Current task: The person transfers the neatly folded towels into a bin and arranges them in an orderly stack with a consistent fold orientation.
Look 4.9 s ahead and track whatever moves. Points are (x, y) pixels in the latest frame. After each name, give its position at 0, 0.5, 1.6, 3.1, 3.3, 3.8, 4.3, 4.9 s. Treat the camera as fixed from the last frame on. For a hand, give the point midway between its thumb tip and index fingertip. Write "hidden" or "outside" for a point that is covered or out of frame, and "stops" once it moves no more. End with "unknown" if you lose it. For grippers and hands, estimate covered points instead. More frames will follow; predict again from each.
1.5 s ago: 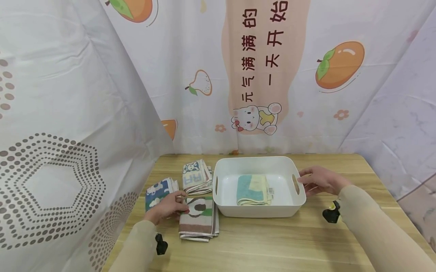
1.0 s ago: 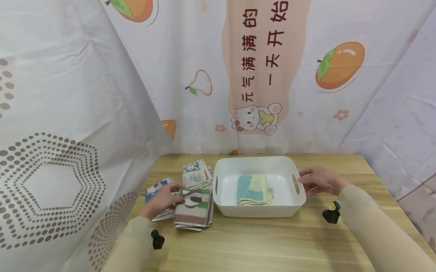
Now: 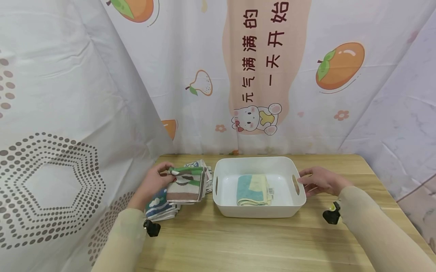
brown, green and white striped towel: (186, 184) (191, 175) (216, 175) (239, 182) (240, 182) (240, 181) (242, 181) (246, 178)
left hand: (173, 174) (178, 165) (203, 164) (226, 167) stops
right hand: (298, 182) (298, 181) (297, 169) (260, 165) (258, 164) (256, 163) (253, 165) (258, 161)

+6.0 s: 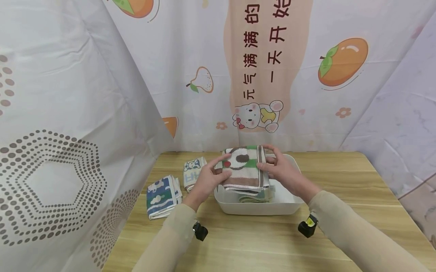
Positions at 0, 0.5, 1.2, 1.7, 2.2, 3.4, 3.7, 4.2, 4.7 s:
brown, green and white striped towel: (245, 168) (242, 164) (245, 165) (246, 165) (249, 165) (255, 168) (256, 169) (255, 173) (256, 175)
left hand: (230, 164) (228, 161) (231, 162) (234, 161) (236, 158) (244, 164) (244, 167) (243, 171) (244, 174)
right hand: (260, 154) (255, 161) (256, 162) (259, 161) (261, 159) (264, 162) (264, 163) (261, 167) (261, 169)

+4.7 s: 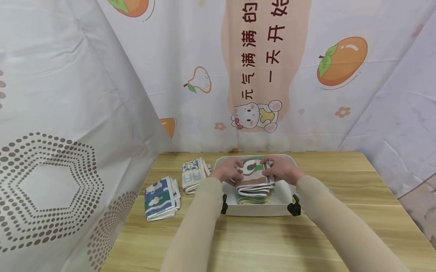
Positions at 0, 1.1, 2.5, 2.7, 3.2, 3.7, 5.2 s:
left hand: (242, 175) (243, 181) (244, 185) (244, 186) (244, 186) (244, 185) (234, 170)
right hand: (260, 170) (260, 176) (263, 185) (263, 185) (263, 186) (263, 186) (274, 176)

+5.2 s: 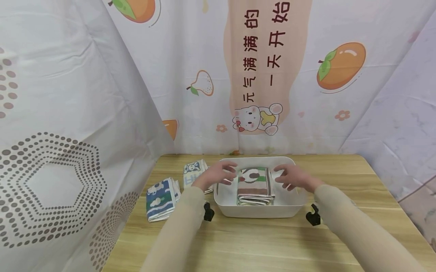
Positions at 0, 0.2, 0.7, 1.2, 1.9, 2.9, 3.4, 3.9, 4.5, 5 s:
cream towel with blue cartoon and letters: (194, 172) (194, 172) (194, 172) (194, 172) (194, 172) (194, 172) (194, 172) (194, 172) (203, 174) (204, 173)
left hand: (236, 171) (232, 168) (217, 167) (214, 174) (215, 175) (195, 173) (186, 174) (183, 176) stops
right hand: (275, 178) (278, 174) (288, 167) (296, 167) (298, 178) stops

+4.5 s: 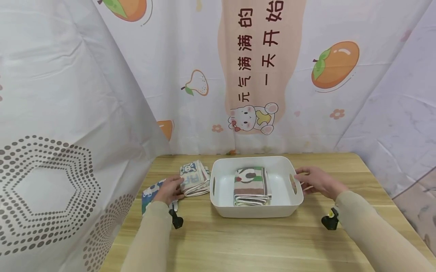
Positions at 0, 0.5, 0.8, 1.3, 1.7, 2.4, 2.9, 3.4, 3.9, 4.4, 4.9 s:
cream towel with blue cartoon and letters: (195, 178) (196, 177) (196, 177) (197, 176) (197, 176) (195, 173) (191, 163) (190, 151) (194, 141) (207, 138) (221, 142)
left hand: (179, 180) (179, 180) (180, 181) (187, 181) (186, 181) (181, 174) (176, 165) (175, 154) (181, 144) (193, 141) (207, 144)
right hand: (294, 177) (293, 177) (293, 177) (294, 177) (294, 177) (293, 177) (293, 177) (294, 176) (294, 177) (294, 170) (286, 163)

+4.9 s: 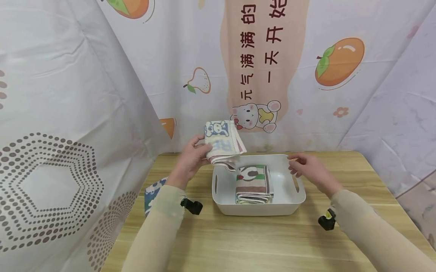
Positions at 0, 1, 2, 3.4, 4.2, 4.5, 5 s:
cream towel with blue cartoon and letters: (223, 141) (248, 153) (247, 159) (246, 160) (249, 163) (251, 165) (251, 168)
left hand: (209, 142) (232, 150) (232, 156) (233, 153) (242, 160) (242, 161) (243, 164)
right hand: (289, 161) (264, 160) (270, 148) (258, 160) (259, 162) (259, 163) (258, 166)

